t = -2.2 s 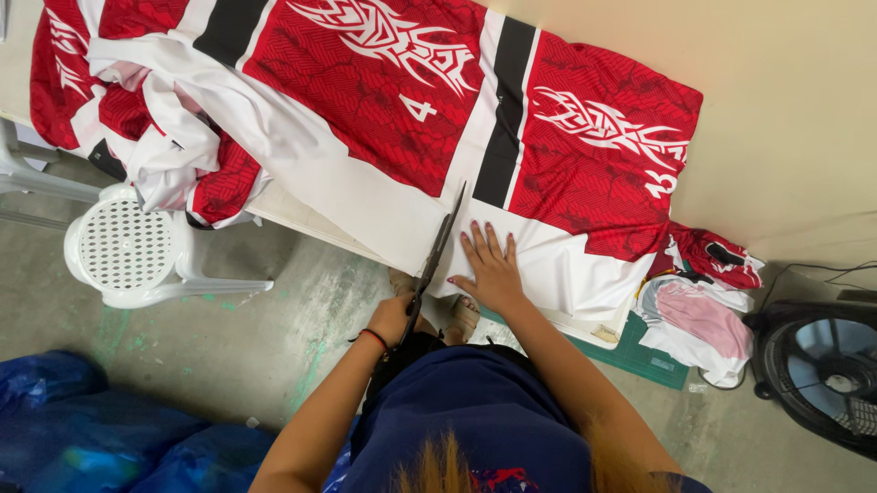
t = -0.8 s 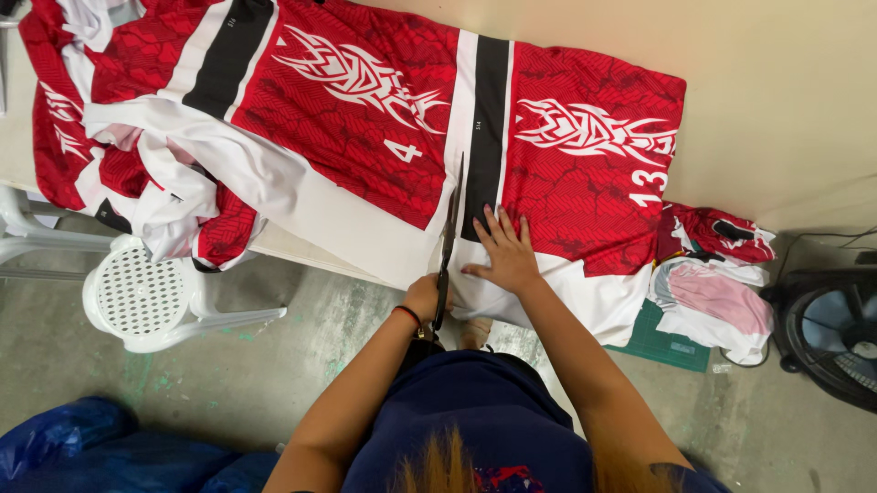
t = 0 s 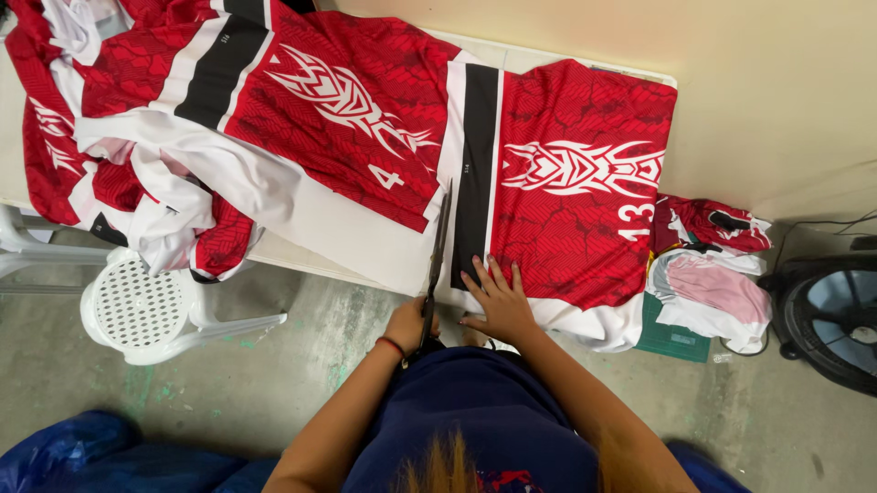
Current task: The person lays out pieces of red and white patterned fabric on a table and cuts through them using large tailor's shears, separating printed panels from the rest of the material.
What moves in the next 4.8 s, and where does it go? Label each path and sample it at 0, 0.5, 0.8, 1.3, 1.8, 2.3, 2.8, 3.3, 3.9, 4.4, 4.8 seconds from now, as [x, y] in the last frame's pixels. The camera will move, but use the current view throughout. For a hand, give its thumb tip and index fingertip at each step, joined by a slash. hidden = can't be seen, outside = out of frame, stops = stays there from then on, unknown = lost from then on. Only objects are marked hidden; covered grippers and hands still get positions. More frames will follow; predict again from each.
large black tailor's shears: [436, 266] [429, 266] [424, 268] [428, 263] [432, 269] [432, 270] [427, 264] [435, 266] [447, 250] [460, 233] [465, 228]
red printed fabric panel numbered 13: [569, 194] [570, 205] [567, 206] [565, 215] [552, 214] [558, 204] [572, 214] [575, 213] [570, 211] [574, 207] [581, 209]
long red and white printed fabric sheet: [329, 130] [329, 130] [329, 130] [330, 103] [330, 99] [338, 96] [343, 107] [351, 119] [358, 126] stops
left hand: [437, 319]/[433, 308] [425, 321]/[425, 313] [415, 317]/[419, 308] [415, 311]/[409, 306] [413, 317]/[413, 310] [413, 314]/[413, 310] [412, 314]/[409, 304] [413, 328]/[411, 309] [439, 302]/[437, 298] [455, 284]/[452, 281] [459, 276]/[457, 272]
right hand: [461, 322]/[464, 274] [472, 277]/[478, 246] [544, 208]/[559, 194] [539, 129]/[542, 120] [499, 102]/[492, 105] [538, 73]/[550, 24] [595, 209]/[641, 185] [472, 253]/[501, 210] [472, 265]/[499, 221] [474, 277]/[499, 231] [477, 291]/[502, 246]

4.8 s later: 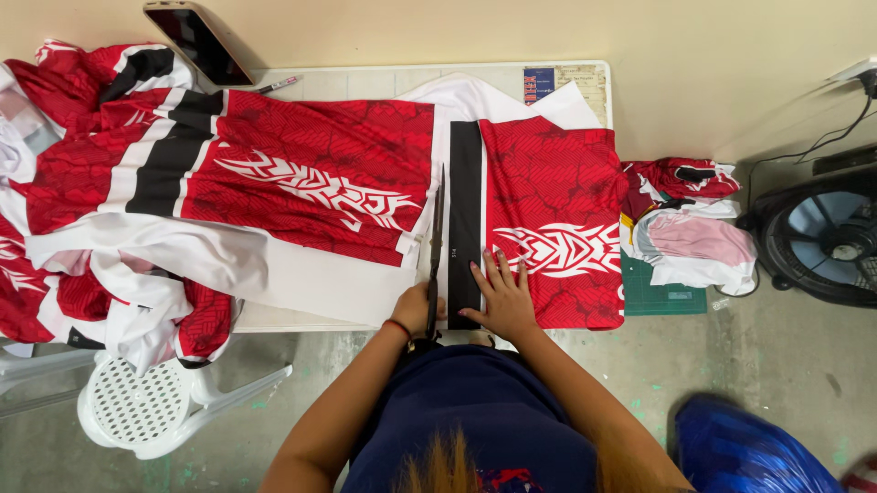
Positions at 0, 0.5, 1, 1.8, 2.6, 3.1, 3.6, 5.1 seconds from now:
large black tailor's shears: [436, 252] [441, 233] [446, 226] [440, 221] [437, 182] [455, 190] [492, 221] [329, 318]
red printed fabric panel numbered 13: [541, 212] [541, 212] [542, 215] [533, 222] [532, 223] [558, 226] [705, 194] hidden
long red and white printed fabric sheet: [308, 181] [308, 181] [308, 181] [308, 181] [308, 181] [308, 181] [308, 181] [331, 166]
left hand: [440, 301]/[438, 296] [450, 282]/[448, 277] [453, 274]/[451, 271] [448, 266]/[448, 263] [446, 229]/[445, 227] [459, 233]/[460, 231] [481, 265]/[470, 263] [315, 381]/[306, 359]
right hand: [460, 313]/[474, 263] [471, 326]/[482, 276] [497, 302]/[499, 276] [486, 309]/[497, 265] [514, 313]/[517, 285] [610, 294]/[604, 282] [768, 158]/[770, 147] [394, 228]/[402, 189]

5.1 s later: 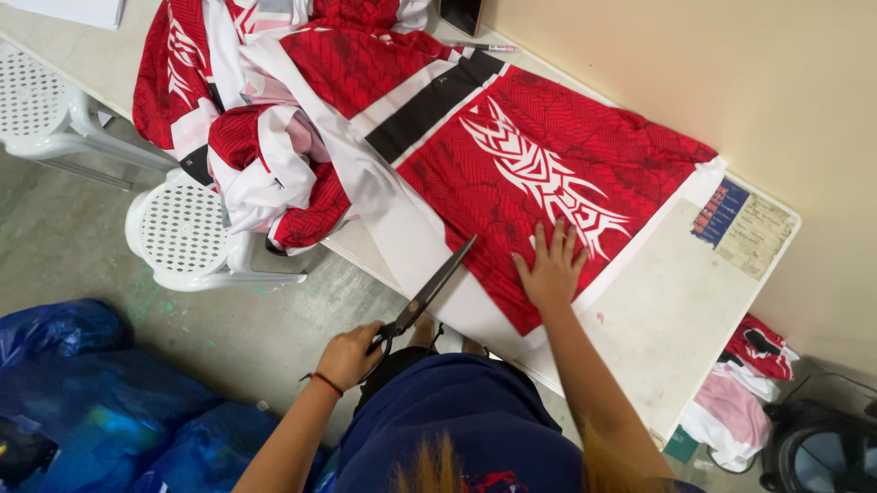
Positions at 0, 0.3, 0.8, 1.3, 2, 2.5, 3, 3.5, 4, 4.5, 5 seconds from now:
large black tailor's shears: [418, 301] [430, 302] [451, 345] [430, 316] [424, 279] [414, 263] [409, 256] [424, 315] [423, 325] [399, 325] [416, 352]
long red and white printed fabric sheet: [521, 185] [544, 206] [583, 243] [562, 231] [542, 237] [563, 206] [563, 198] [558, 191] [556, 189] [546, 200] [556, 191]
left hand: [380, 350]/[380, 326] [392, 341]/[394, 319] [404, 362]/[413, 338] [399, 362]/[400, 341] [409, 325]/[403, 305] [398, 312]/[392, 295] [394, 305]/[387, 289] [403, 372]/[397, 352] [402, 382]/[397, 362] [384, 384]/[379, 362] [386, 408]/[385, 385]
right hand: [516, 254]/[544, 223] [605, 283]/[625, 254] [729, 307]/[769, 290] [489, 257]/[496, 234] [490, 209]/[493, 175] [542, 191]/[560, 159] [534, 234]/[525, 221] [497, 203]/[497, 174] [488, 244]/[490, 227] [441, 261]/[438, 236] [470, 241]/[489, 199]

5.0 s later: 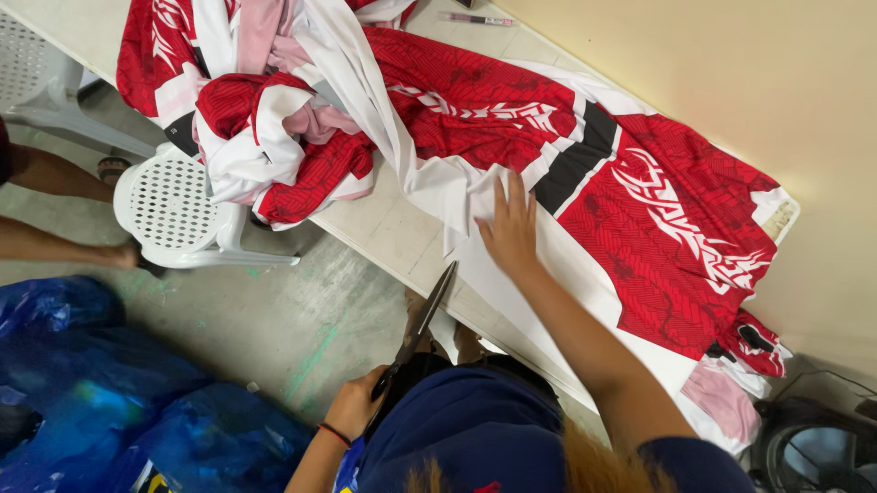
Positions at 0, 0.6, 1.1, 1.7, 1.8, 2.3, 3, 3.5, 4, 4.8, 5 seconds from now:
large black tailor's shears: [417, 334] [434, 321] [436, 318] [450, 301] [451, 300] [461, 292] [478, 282] [487, 273] [492, 264] [501, 258] [500, 266]
left hand: [386, 388]/[385, 366] [398, 363]/[404, 335] [405, 357]/[410, 335] [420, 348]/[425, 322] [419, 347]/[422, 327] [432, 343]/[435, 326] [456, 333]/[457, 316] [470, 322]/[467, 312] [481, 310]/[477, 297] [484, 306]/[482, 296] [483, 316]/[483, 303]
right hand: [475, 224]/[496, 182] [476, 289]/[517, 245] [478, 287]/[516, 245] [474, 296]/[515, 249] [474, 296]/[515, 250] [472, 302]/[510, 255] [474, 308]/[507, 262] [477, 312]/[506, 265] [476, 318]/[502, 271] [508, 294]/[532, 255] [506, 309]/[529, 269]

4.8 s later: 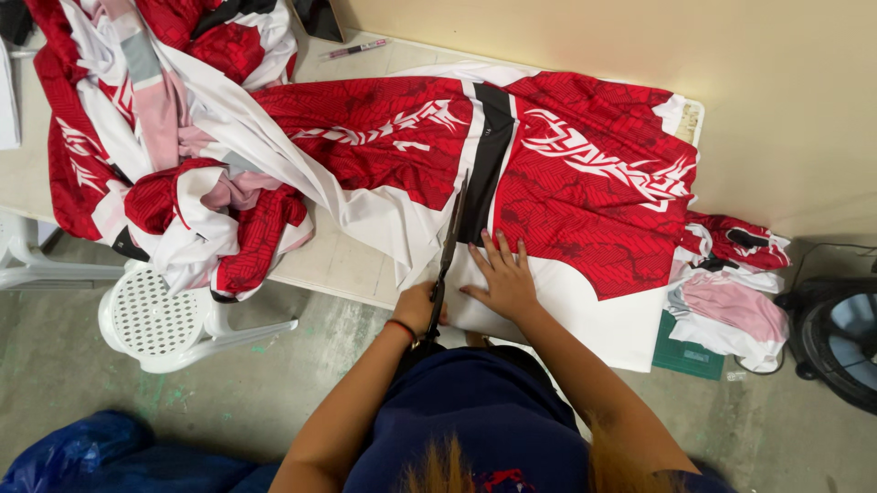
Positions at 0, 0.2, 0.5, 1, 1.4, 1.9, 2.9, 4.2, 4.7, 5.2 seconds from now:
large black tailor's shears: [447, 257] [449, 265] [455, 261] [442, 283] [446, 278] [452, 266] [433, 314] [449, 337] [455, 325] [458, 318]
long red and white printed fabric sheet: [486, 167] [487, 172] [487, 180] [476, 177] [471, 177] [481, 183] [479, 226] [487, 246] stops
left hand: [445, 308]/[443, 299] [446, 318]/[446, 304] [452, 311]/[449, 303] [439, 327]/[438, 312] [449, 328]/[443, 310] [451, 321]/[447, 310] [418, 364]/[413, 348] [439, 392]/[440, 369] [445, 378]/[443, 355] [450, 374]/[450, 352]
right hand: [462, 289]/[472, 245] [465, 304]/[474, 259] [470, 319]/[479, 273] [400, 238]/[401, 204] [439, 238]/[431, 213] [511, 257]/[535, 219] [485, 273]/[492, 241] [482, 306]/[502, 243] [481, 317]/[498, 254] [479, 333]/[489, 278]

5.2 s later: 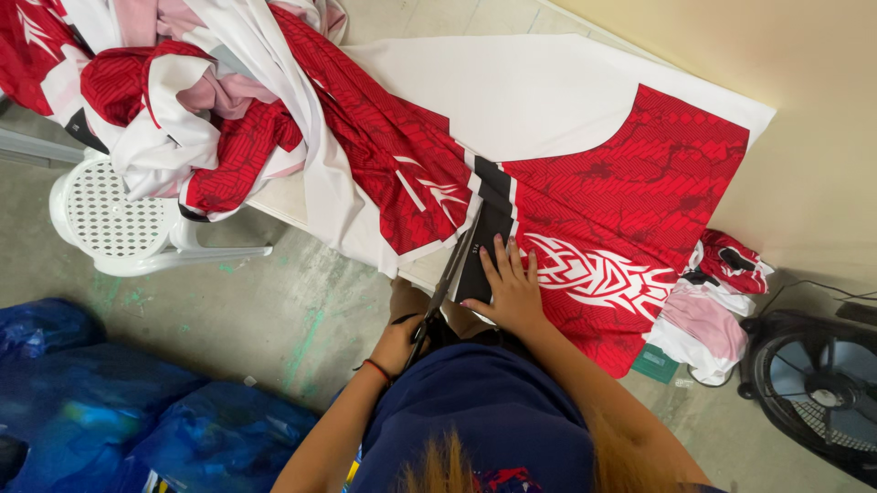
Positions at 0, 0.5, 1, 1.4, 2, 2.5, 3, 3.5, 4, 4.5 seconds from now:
large black tailor's shears: [444, 285] [449, 273] [447, 274] [446, 269] [445, 265] [440, 259] [446, 255] [454, 235] [458, 214] [460, 182]
long red and white printed fabric sheet: [491, 212] [488, 204] [482, 199] [477, 197] [475, 194] [471, 200] [475, 201] [478, 199] [482, 198] [480, 192]
left hand: [426, 340]/[429, 318] [436, 329]/[436, 301] [437, 334]/[434, 306] [440, 329]/[438, 309] [437, 324]/[434, 300] [438, 312]/[433, 295] [445, 313]/[440, 299] [459, 290]/[455, 279] [464, 267]/[458, 258] [466, 237]/[461, 234]
right hand: [464, 304]/[485, 249] [467, 276]/[479, 224] [459, 292]/[465, 242] [456, 295]/[460, 249] [460, 297]/[460, 255] [473, 235]/[497, 165] [476, 243]/[498, 170] [479, 251]/[496, 178] [480, 260]/[491, 189] [478, 264]/[488, 193]

